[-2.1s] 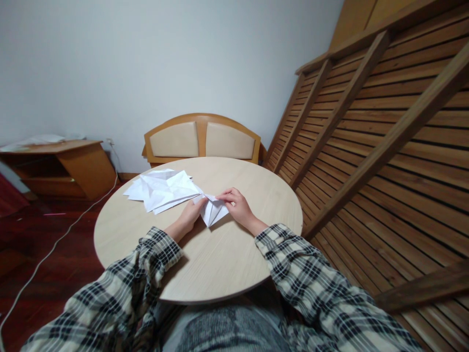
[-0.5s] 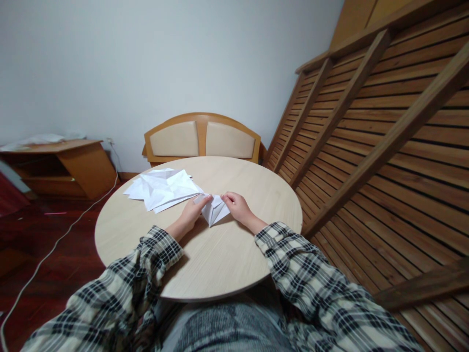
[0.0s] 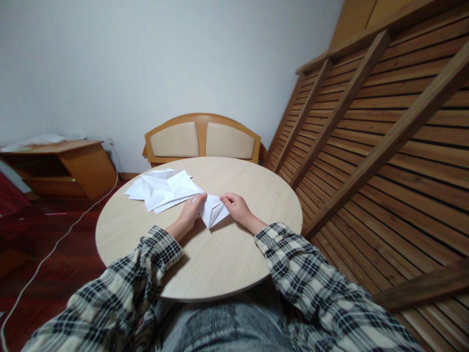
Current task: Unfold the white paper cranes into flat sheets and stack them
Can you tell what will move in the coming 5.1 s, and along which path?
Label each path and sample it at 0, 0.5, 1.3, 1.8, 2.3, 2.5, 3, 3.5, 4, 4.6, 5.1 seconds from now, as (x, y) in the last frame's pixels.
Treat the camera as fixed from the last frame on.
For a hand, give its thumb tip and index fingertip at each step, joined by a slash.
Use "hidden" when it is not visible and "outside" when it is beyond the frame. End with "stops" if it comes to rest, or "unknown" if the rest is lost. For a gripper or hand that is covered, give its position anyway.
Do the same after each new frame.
white folded origami paper: (213, 210) (214, 211) (216, 215) (215, 211) (215, 208) (215, 207) (215, 206) (216, 203) (212, 200) (212, 201) (215, 201)
left hand: (208, 195)/(206, 201) (210, 195)/(208, 204) (215, 201)/(214, 206) (212, 199)/(211, 202) (214, 199)/(212, 202) (213, 198)/(211, 201) (214, 200)/(213, 202) (217, 202)/(217, 203) (215, 200)/(215, 200) (215, 201)/(216, 201) (217, 205)/(216, 200)
right hand: (220, 197)/(226, 206) (220, 199)/(224, 206) (219, 202)/(225, 208) (220, 197)/(225, 206) (223, 194)/(227, 204) (223, 194)/(227, 203) (224, 192)/(229, 202) (227, 190)/(232, 201) (223, 196)/(221, 195) (223, 197)/(223, 193) (227, 191)/(228, 199)

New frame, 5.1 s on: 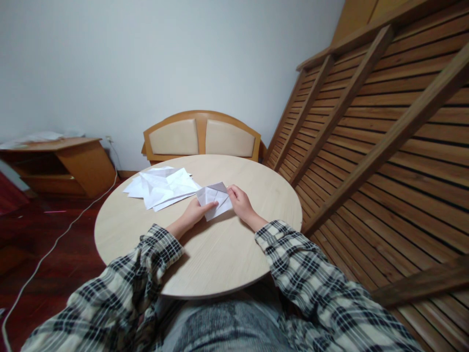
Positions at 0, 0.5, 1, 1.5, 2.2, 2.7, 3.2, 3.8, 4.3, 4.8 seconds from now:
white folded origami paper: (215, 199) (215, 198) (217, 194) (217, 195) (216, 194) (212, 191) (209, 188) stops
left hand: (217, 203)/(216, 198) (216, 202)/(216, 197) (219, 203)/(207, 185) (209, 194)/(209, 196) (212, 198)/(210, 203) (208, 195)/(205, 200) (205, 192)/(202, 198) stops
right hand: (227, 189)/(228, 197) (228, 188)/(228, 196) (229, 188)/(233, 196) (228, 188)/(232, 197) (231, 189)/(227, 188) (228, 190)/(227, 193) (224, 196)/(222, 191) stops

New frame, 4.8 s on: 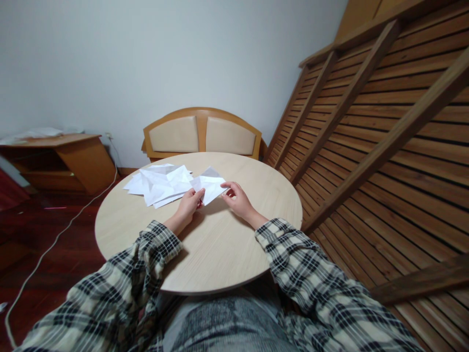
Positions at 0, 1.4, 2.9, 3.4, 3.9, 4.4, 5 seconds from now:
white folded origami paper: (210, 186) (210, 187) (214, 186) (211, 188) (210, 194) (209, 197) (216, 202)
left hand: (206, 189)/(202, 196) (208, 191)/(205, 195) (212, 199)/(213, 191) (206, 197)/(200, 177) (202, 197)/(203, 189) (200, 194)/(201, 191) (206, 196)/(206, 197)
right hand: (222, 195)/(221, 188) (222, 192)/(222, 192) (227, 187)/(227, 190) (225, 188)/(227, 194) (223, 190)/(226, 194) (218, 197)/(219, 193) (226, 196)/(222, 195)

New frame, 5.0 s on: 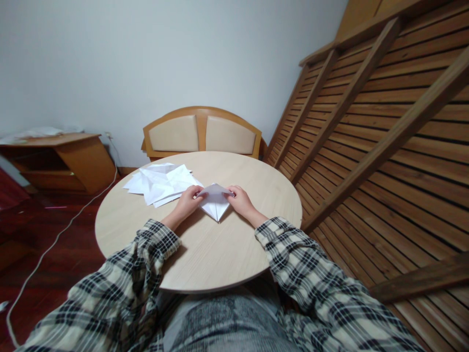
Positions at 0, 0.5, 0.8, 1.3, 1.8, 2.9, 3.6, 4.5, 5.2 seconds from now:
white folded origami paper: (215, 201) (216, 201) (216, 201) (216, 202) (217, 205) (219, 204) (219, 204) (219, 206) (218, 211)
left hand: (206, 195)/(206, 196) (207, 195)/(207, 198) (208, 196)/(208, 198) (209, 195)/(209, 200) (210, 198)/(207, 205) (205, 188)/(209, 201) (212, 194)/(213, 200) (215, 200)/(214, 202) (216, 203)/(211, 209)

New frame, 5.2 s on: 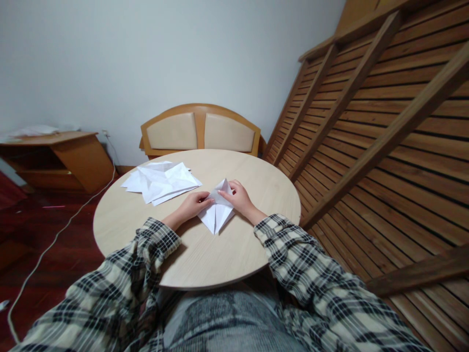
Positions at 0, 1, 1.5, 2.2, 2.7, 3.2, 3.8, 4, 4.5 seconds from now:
white folded origami paper: (218, 208) (219, 210) (219, 210) (214, 195) (212, 191) (212, 193) (212, 196) stops
left hand: (215, 201)/(210, 207) (215, 204)/(209, 209) (215, 204)/(211, 209) (208, 193)/(209, 194) (206, 190)/(207, 190) (208, 192)/(208, 193) (210, 193)/(211, 192) (211, 193)/(212, 193) (213, 197)/(213, 195)
right hand: (218, 192)/(225, 194) (223, 185)/(225, 188) (226, 183)/(226, 188) (230, 179)/(225, 184) (226, 184)/(222, 185) (221, 187)/(219, 190) (219, 191)/(221, 193) stops

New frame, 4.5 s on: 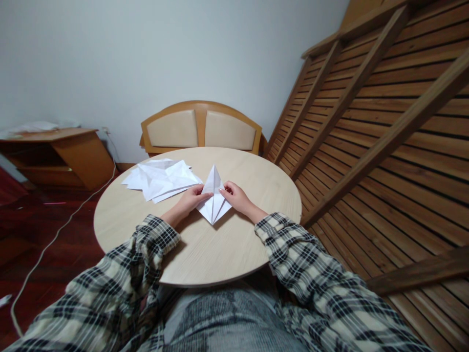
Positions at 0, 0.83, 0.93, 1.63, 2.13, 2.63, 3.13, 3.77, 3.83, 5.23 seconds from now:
white folded origami paper: (214, 198) (213, 203) (213, 203) (213, 206) (214, 209) (214, 211) (214, 212) (214, 212) (214, 212) (212, 193)
left hand: (213, 195)/(214, 193) (215, 197)/(216, 195) (215, 198)/(216, 196) (216, 202)/(216, 201) (217, 205)/(217, 205) (217, 205)/(216, 206) (217, 206)/(215, 206) (216, 207)/(216, 206) (216, 207)/(216, 207) (206, 186)/(204, 176)
right hand: (219, 190)/(224, 193) (216, 194)/(222, 196) (217, 194)/(223, 196) (220, 188)/(225, 194) (224, 184)/(227, 191) (226, 183)/(224, 186) (226, 182)/(224, 186) (227, 182)/(224, 184) (227, 182)/(224, 185) (220, 190)/(220, 182)

